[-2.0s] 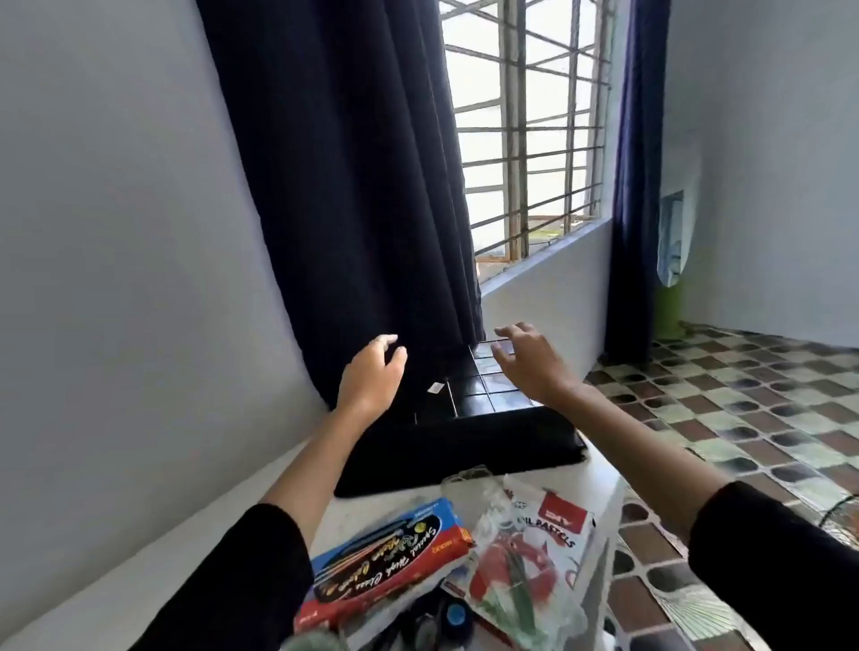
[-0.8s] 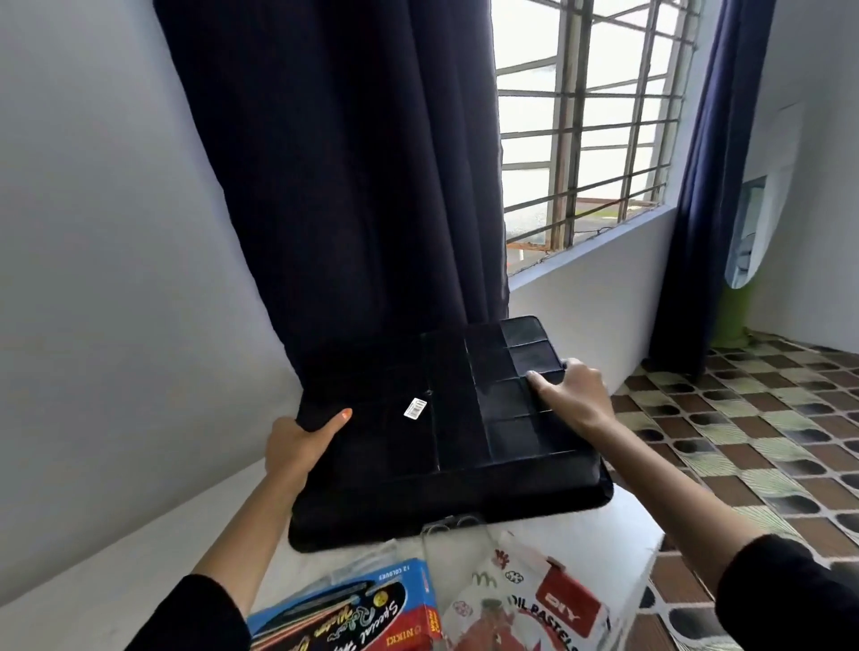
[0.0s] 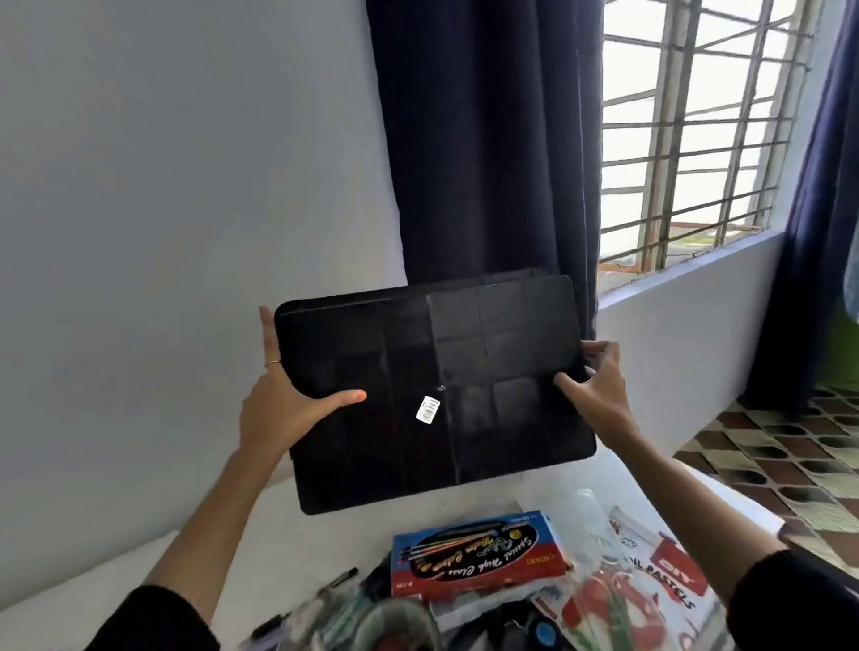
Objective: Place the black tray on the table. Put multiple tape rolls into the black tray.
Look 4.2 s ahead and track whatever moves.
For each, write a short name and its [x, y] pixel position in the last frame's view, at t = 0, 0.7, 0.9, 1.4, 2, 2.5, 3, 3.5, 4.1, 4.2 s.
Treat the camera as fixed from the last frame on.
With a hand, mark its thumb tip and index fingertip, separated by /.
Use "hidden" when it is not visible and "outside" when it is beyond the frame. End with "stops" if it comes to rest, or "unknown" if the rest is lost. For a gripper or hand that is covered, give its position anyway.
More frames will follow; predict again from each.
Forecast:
black plastic tray: [436, 392] [335, 423] [302, 407] [269, 423] [282, 449] [303, 476] [314, 495] [325, 490] [362, 472] [362, 474]
left hand: [370, 392]/[263, 303] [235, 440]/[161, 355] [207, 455]/[115, 383] [154, 510]/[49, 457] [247, 511]/[242, 479] [253, 650]/[276, 598] [272, 579]/[271, 554] [259, 583]/[239, 577] [314, 553]/[294, 536] [316, 555]/[295, 540]
right hand: [554, 374]/[579, 349] [472, 425]/[485, 377] [492, 385]/[492, 344] [308, 398]/[320, 355] [326, 490]/[335, 466] [377, 536]/[354, 532] [357, 532]/[352, 526] [389, 508]/[378, 501] [424, 489]/[414, 481] [423, 496]/[412, 485]

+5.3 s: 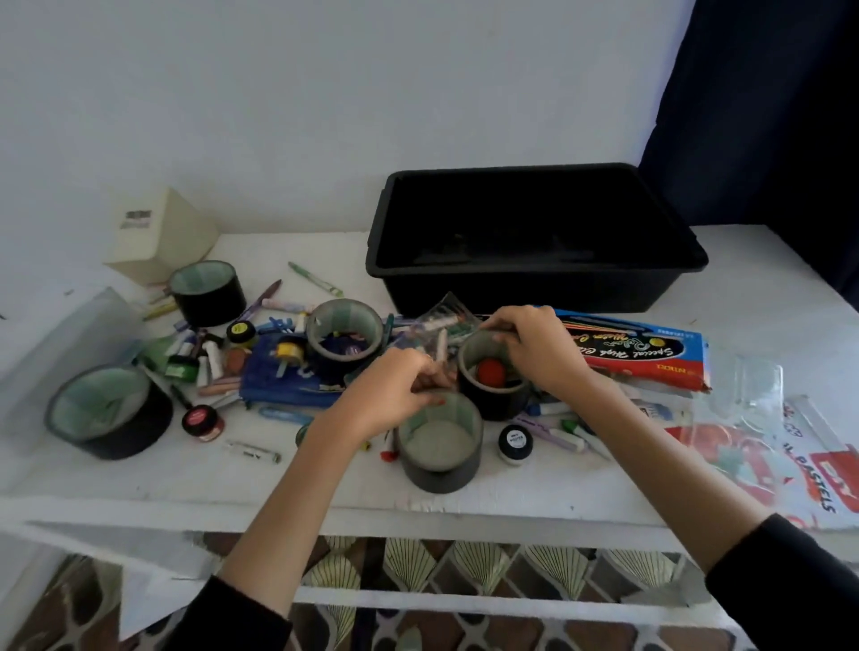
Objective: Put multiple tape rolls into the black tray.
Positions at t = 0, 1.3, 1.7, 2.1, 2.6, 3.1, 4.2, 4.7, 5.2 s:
black tape roll: [439, 440] [426, 199] [431, 206] [431, 211] [431, 211] [419, 205] stops
black tape roll: [493, 372] [487, 212] [481, 214] [481, 216] [478, 214] [471, 206] stops
black tape roll: [344, 338] [344, 338] [344, 338] [344, 338] [344, 338] [344, 338] [332, 308] [401, 208] [421, 244]
left hand: [448, 398]/[457, 385] [402, 202]/[407, 198] [435, 209]/[425, 219] [432, 234]/[424, 219] [429, 237]/[431, 220] [408, 203]/[411, 185] [281, 265]/[300, 258] [345, 213]/[357, 219] [378, 214]/[377, 240]
right hand: [497, 329]/[480, 325] [512, 206]/[514, 203] [500, 204]/[505, 206] [466, 236]/[508, 202] [466, 235]/[501, 195] [449, 221]/[470, 177] [350, 268]/[311, 275] [436, 198]/[427, 185] [450, 240]/[454, 242]

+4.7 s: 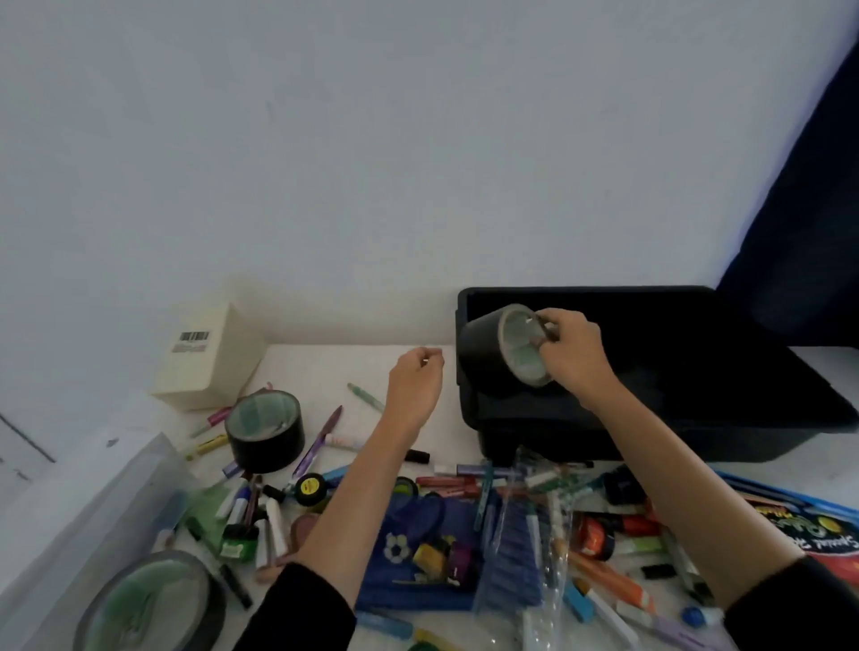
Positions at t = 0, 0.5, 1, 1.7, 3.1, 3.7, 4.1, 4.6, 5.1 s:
black tape roll: [503, 349] [506, 375] [501, 374] [510, 376] stops
black tape roll: [264, 431] [264, 431] [264, 431] [264, 431] [416, 339] [589, 360] [576, 378] [571, 378] [569, 375]
left hand: [438, 351]/[445, 353] [463, 344]/[465, 376] [465, 345]/[463, 375] [410, 342]/[423, 348] [335, 369]/[355, 363] [469, 368]/[459, 348] [472, 370]/[452, 345] [471, 372]/[451, 346] [462, 366]/[447, 351]
right hand: [539, 337]/[525, 320] [536, 370]/[538, 369] [487, 404]/[527, 361] [477, 339]/[488, 311] [390, 359]/[449, 309] [562, 373]/[629, 336] [564, 401]/[599, 353] [561, 403]/[593, 352] [549, 361]/[565, 332]

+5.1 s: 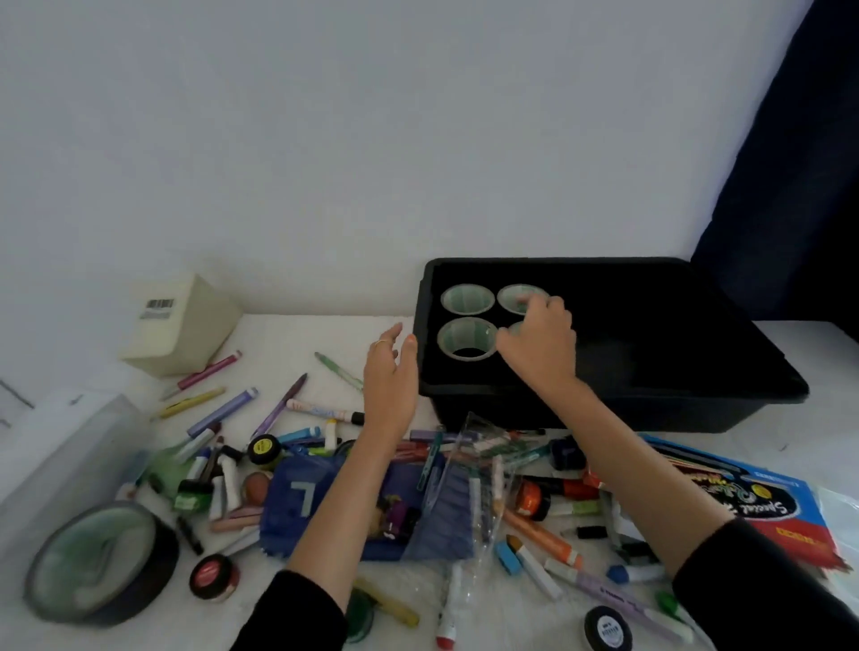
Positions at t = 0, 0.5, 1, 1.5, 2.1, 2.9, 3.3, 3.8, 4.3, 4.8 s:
black tape roll: [511, 336] [511, 336] [511, 336] [511, 336] [511, 336] [511, 336] [511, 336] [532, 337] [530, 329] [529, 312]
black tape roll: [102, 564] [102, 564] [109, 561] [160, 486] [474, 288] [590, 297] [579, 302] stops
left hand: [409, 333]/[400, 318] [158, 423]/[164, 397] outside [17, 487]/[42, 451] [375, 303]/[395, 293] [444, 292]/[435, 274] [446, 294]/[440, 275] [419, 298]/[424, 285] stops
right hand: [501, 330]/[520, 301] [256, 419]/[226, 406] [74, 636]/[102, 484] [123, 512]/[168, 418] [454, 291]/[503, 252] [561, 309]/[620, 285] [555, 318]/[614, 290] [543, 341]/[558, 311] [552, 344]/[549, 329] [494, 338]/[500, 324]

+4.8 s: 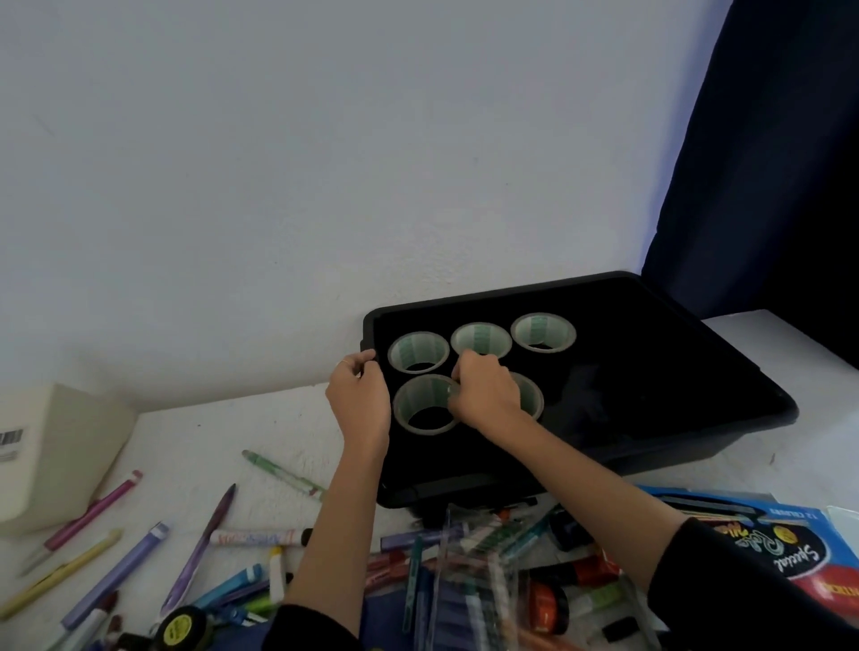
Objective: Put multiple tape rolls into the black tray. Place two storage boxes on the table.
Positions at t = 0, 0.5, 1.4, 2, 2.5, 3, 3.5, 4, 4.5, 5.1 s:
black tape roll: [528, 399] [528, 399] [528, 399] [500, 400] stops
cream divided storage box: [56, 454] [56, 454] [56, 454] [56, 454] [56, 454] [56, 454] [56, 454] [61, 447] [36, 418] [141, 342]
left hand: [364, 368]/[373, 349] [366, 366]/[376, 347] [365, 366]/[375, 347] [373, 358]/[382, 356] [357, 374]/[352, 358] [33, 583]/[52, 541] outside [46, 437]/outside outside [15, 369]/[89, 361]
right hand: [459, 397]/[462, 377] [478, 344]/[488, 348] [507, 352]/[566, 332] [483, 430]/[511, 351] [429, 397]/[441, 338] [147, 556]/[129, 523] [23, 494]/[17, 471] [100, 465]/[85, 456] [110, 407]/[108, 394] [176, 329]/[147, 322]

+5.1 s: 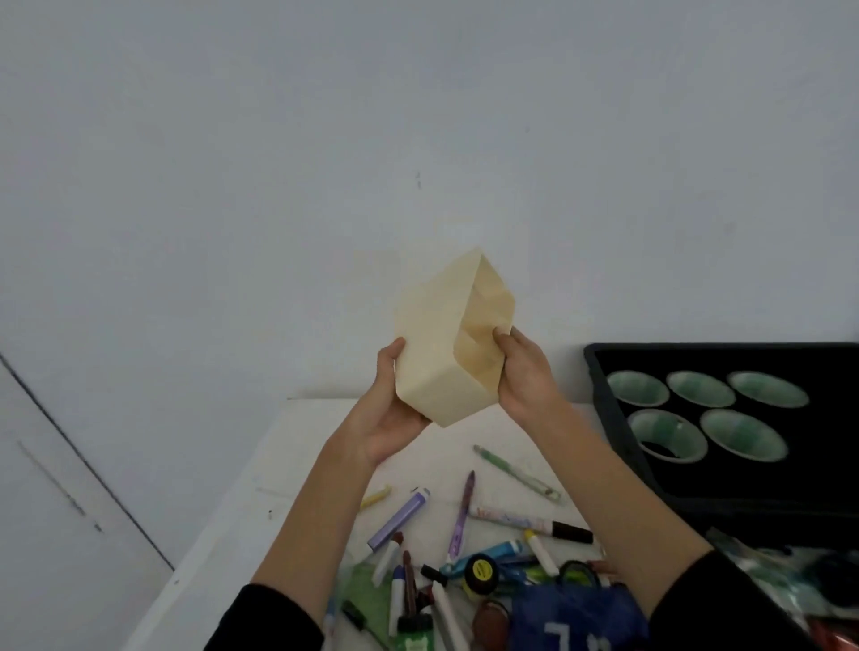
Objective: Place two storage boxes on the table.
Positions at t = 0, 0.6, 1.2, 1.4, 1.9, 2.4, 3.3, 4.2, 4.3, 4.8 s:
cream divided storage box: [454, 338] [539, 371] [558, 407] [557, 399] [556, 390] stops
translucent plastic storage box: [326, 597] [326, 597] [326, 597] [326, 597] [326, 597] [326, 597] outside [254, 640] [250, 633] [285, 583]
left hand: [410, 342]/[441, 344] [509, 373]/[506, 358] [532, 392]/[534, 381] [533, 380]/[531, 373] [542, 362]/[518, 362] [478, 368]/[458, 356] [253, 603]/[161, 592] [272, 554]/[195, 550] [272, 552]/[198, 540] [302, 532]/[230, 501]
right hand: [493, 331]/[477, 323] [570, 366]/[555, 342] [586, 388]/[609, 360] [587, 382]/[601, 371] [578, 374]/[603, 364] [524, 374]/[521, 358] [382, 517]/[364, 519] [324, 535]/[319, 522] [329, 525]/[324, 515] [396, 462]/[396, 462]

